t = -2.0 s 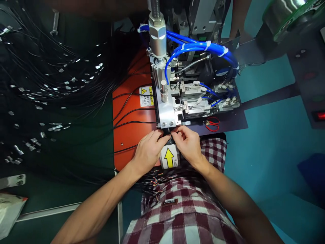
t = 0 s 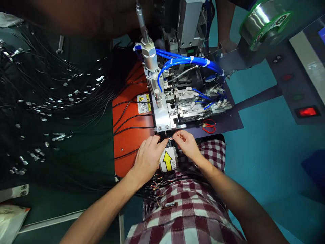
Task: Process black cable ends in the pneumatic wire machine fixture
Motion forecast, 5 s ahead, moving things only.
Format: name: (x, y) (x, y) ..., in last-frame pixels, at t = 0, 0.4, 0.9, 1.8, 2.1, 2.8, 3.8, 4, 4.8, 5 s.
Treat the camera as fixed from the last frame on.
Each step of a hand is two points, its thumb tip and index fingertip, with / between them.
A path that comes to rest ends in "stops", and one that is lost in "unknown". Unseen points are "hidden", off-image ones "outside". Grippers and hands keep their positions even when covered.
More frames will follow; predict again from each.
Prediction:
black cable: (127, 154) (128, 155) (127, 156) (125, 151) (132, 148) (131, 150) (127, 134) stops
black cable: hidden hidden hidden hidden hidden hidden hidden hidden (140, 171) (151, 162)
left hand: (161, 147)/(167, 139) (160, 147)/(167, 140) (158, 149)/(166, 140) (152, 153)/(154, 139) (163, 149)/(170, 139) (161, 151)/(166, 139) (143, 139)/(146, 127) (136, 163)/(143, 155) (131, 177)/(139, 168) (151, 165)/(155, 159)
right hand: (174, 136)/(174, 139) (173, 136)/(174, 140) (172, 135)/(175, 140) (173, 135)/(173, 139) (172, 135)/(174, 140) (172, 135)/(176, 141) (201, 141)/(197, 142) (200, 147)/(197, 147) (180, 165)/(178, 155) (176, 158)/(173, 151)

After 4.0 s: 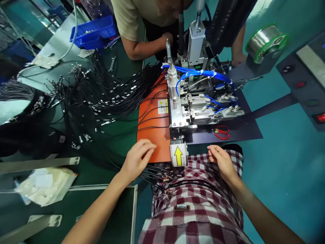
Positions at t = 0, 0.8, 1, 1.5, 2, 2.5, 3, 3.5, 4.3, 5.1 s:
black cable: hidden (155, 155) (164, 152) (165, 151) (166, 151) (166, 151) (167, 155) (169, 158) (166, 152) (166, 151)
left hand: (152, 152)/(158, 147) (149, 158)/(155, 152) (164, 155)/(167, 151) (178, 148)/(180, 149) (180, 149)/(177, 150) (180, 149)/(176, 151) (181, 146)/(181, 147) (177, 141)/(180, 143) (179, 145)/(178, 146) (180, 146)/(180, 148)
right hand: (209, 147)/(207, 149) (188, 157)/(187, 149) (185, 150)/(183, 146) (188, 146)/(188, 145) (184, 145)/(184, 149) (182, 147)/(182, 149) (180, 150)/(182, 153) (180, 148)/(180, 151) (177, 148)/(178, 152) (183, 142)/(182, 145)

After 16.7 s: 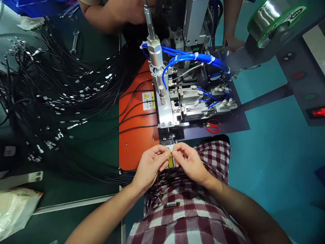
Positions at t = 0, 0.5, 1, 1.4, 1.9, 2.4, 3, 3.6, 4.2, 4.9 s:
black cable: (155, 159) (155, 159) (156, 160) (156, 158) (159, 163) (136, 152) (134, 147) stops
left hand: (171, 151)/(170, 154) (172, 151)/(170, 155) (172, 152)/(170, 155) (172, 153)/(170, 154) (175, 157)/(173, 163) (166, 144)/(172, 142) (164, 142)/(172, 137) stops
right hand: (172, 151)/(173, 155) (173, 152)/(175, 155) (172, 151)/(173, 153) (173, 151)/(176, 156) (178, 157)/(178, 161) (178, 138)/(181, 142) (175, 134)/(176, 137) stops

